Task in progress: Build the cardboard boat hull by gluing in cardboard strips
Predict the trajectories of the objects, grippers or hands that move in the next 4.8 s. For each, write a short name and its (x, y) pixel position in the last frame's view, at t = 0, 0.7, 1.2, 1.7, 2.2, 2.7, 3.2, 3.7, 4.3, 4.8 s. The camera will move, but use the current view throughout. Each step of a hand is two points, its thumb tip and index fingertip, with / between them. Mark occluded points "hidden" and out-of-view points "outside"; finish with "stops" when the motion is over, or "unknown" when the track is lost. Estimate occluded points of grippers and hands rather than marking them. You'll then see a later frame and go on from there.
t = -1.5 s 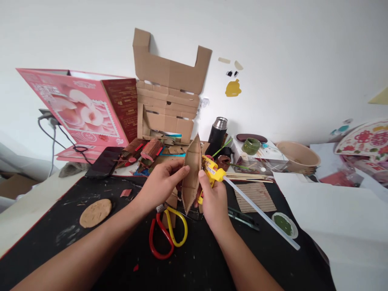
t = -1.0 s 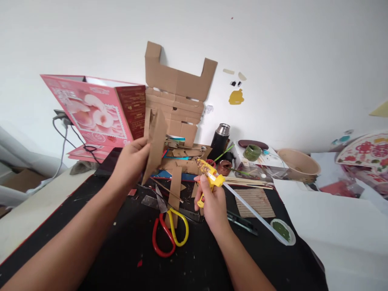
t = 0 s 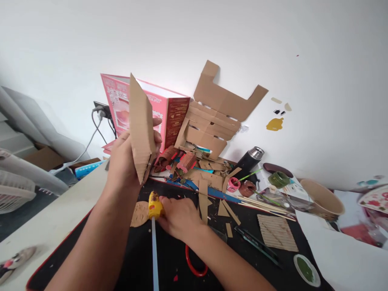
cardboard boat hull: (141, 131) (157, 139) (192, 205) (241, 231) stops
yellow hot glue gun: (155, 208) (157, 220) (236, 252) stops
left hand: (152, 129)/(160, 122) (163, 141)/(166, 134) (177, 191)/(176, 194) (226, 221)/(223, 222) (234, 215)/(220, 228) (223, 206)/(210, 213) (154, 168)/(148, 170) (197, 200)/(206, 199) (204, 203)/(209, 205) (204, 201)/(204, 205)
right hand: (156, 216)/(164, 204) (175, 223)/(176, 223) (211, 218)/(213, 225) (231, 215)/(224, 224) (239, 215)/(226, 222) (244, 214)/(226, 221) (247, 210)/(228, 215) (252, 206)/(238, 218) (246, 206)/(234, 219) (238, 207)/(230, 220)

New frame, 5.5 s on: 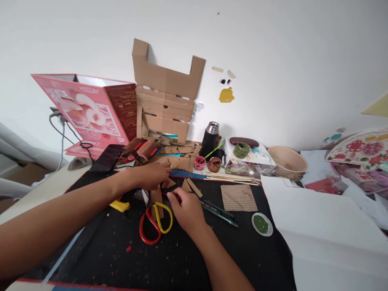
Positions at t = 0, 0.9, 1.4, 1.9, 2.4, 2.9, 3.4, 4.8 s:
long cardboard strip: (156, 196) (156, 196) (155, 194) (167, 181) (175, 168) (182, 197) (175, 207) (167, 238)
red and yellow scissors: (155, 219) (149, 223) (148, 224) (148, 226) (148, 226) (148, 226) (148, 226) (147, 216)
left hand: (157, 186)/(161, 190) (156, 183)/(161, 187) (153, 178)/(156, 183) (159, 163)/(158, 167) (177, 161)/(171, 162) (185, 206)/(182, 207) (178, 225)/(172, 222) (161, 232)/(170, 225)
right hand: (168, 193)/(167, 198) (158, 209)/(161, 210) (156, 210)/(159, 208) (167, 196)/(167, 194) (182, 179)/(181, 179) (192, 175)/(191, 190) (191, 176)/(190, 191) (181, 197)/(190, 215)

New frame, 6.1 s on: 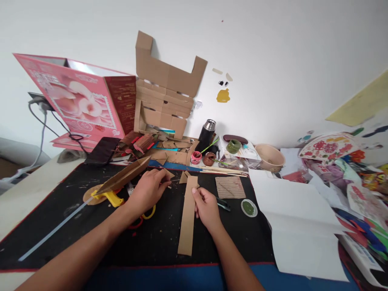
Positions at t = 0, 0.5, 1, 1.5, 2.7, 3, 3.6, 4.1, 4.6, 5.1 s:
long cardboard strip: (188, 215) (182, 219) (183, 211) (183, 211) (188, 200) stops
clear plastic ruler: (170, 183) (184, 188) (186, 206) (188, 207) (193, 198) (190, 198) (186, 191) (186, 191) (186, 206) (180, 221)
left hand: (168, 180)/(167, 183) (176, 189)/(184, 190) (187, 220)/(194, 217) (184, 220)/(197, 216) (193, 217)/(192, 223) (191, 216)/(188, 221) (173, 192)/(164, 201) (173, 190)/(164, 201) (187, 213)/(182, 220) (185, 197)/(174, 204)
right hand: (191, 187)/(194, 201) (186, 187)/(189, 200) (188, 188)/(184, 198) (185, 195)/(189, 204) (193, 189)/(194, 198) (191, 190)/(192, 200) (195, 189)/(193, 198) (193, 190)/(189, 197) (191, 192)/(189, 202) (180, 204)/(181, 213)

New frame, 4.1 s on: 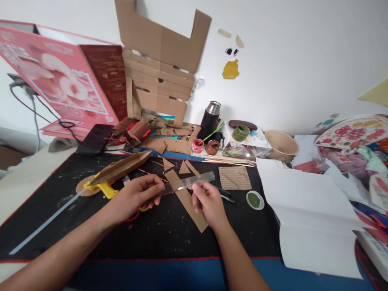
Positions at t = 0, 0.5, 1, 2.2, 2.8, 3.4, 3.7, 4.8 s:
long cardboard strip: (187, 200) (187, 200) (187, 200) (187, 200) (189, 196) (185, 180) (187, 185) (189, 201)
clear plastic ruler: (185, 184) (185, 201) (179, 216) (195, 198) (201, 179) (193, 181) (189, 189) (186, 196)
left hand: (169, 184)/(160, 195) (186, 209)/(180, 215) (184, 191)/(173, 197) (171, 187)/(173, 188) (179, 194)/(183, 190) (175, 183)/(178, 182) (177, 188)/(179, 185) (177, 190)/(184, 184)
right hand: (193, 183)/(189, 190) (191, 185)/(189, 195) (178, 197)/(180, 206) (193, 181)/(191, 194) (200, 166)/(200, 176) (189, 171)/(191, 182) (186, 180)/(189, 191) (182, 193)/(186, 189)

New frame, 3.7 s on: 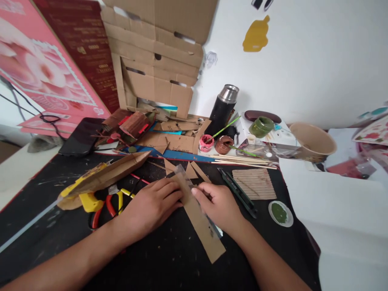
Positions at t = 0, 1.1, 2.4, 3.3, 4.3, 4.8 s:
long cardboard strip: (198, 218) (200, 238) (193, 209) (188, 192) stops
clear plastic ruler: (198, 200) (194, 208) (192, 205) (189, 202) stops
left hand: (182, 202)/(185, 195) (182, 201)/(190, 193) (174, 217)/(187, 203) (179, 216)/(185, 200) (180, 220)/(186, 203) (179, 220)/(185, 204)
right hand: (193, 190)/(198, 203) (188, 204)/(193, 198) (192, 202)/(197, 199) (193, 207)/(196, 201) stops

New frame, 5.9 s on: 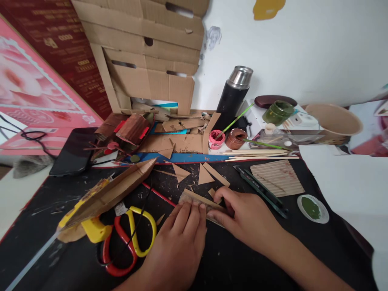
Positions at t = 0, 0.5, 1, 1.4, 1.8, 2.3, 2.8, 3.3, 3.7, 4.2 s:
long cardboard strip: (212, 211) (219, 217) (221, 219) (222, 218) (222, 219) (220, 223) (227, 239) (229, 243) stops
clear plastic ruler: (211, 211) (223, 227) (224, 236) (225, 242) (234, 252) (258, 281) outside outside stops
left hand: (200, 226)/(205, 207) (196, 225)/(203, 207) (199, 225)/(205, 207) (199, 229)/(204, 207) (202, 225)/(203, 216) (214, 235)/(206, 231) (211, 236)/(207, 231) (211, 242)/(211, 235) (212, 245)/(212, 237) (212, 247)/(215, 240)
right hand: (212, 211)/(218, 207) (214, 203)/(218, 204) (217, 203)/(218, 203) (216, 203)/(218, 203) (216, 206)/(218, 208) (212, 213)/(217, 205) (213, 214)/(223, 214) (216, 209)/(218, 213) (213, 212)/(217, 217) (209, 216)/(216, 223)

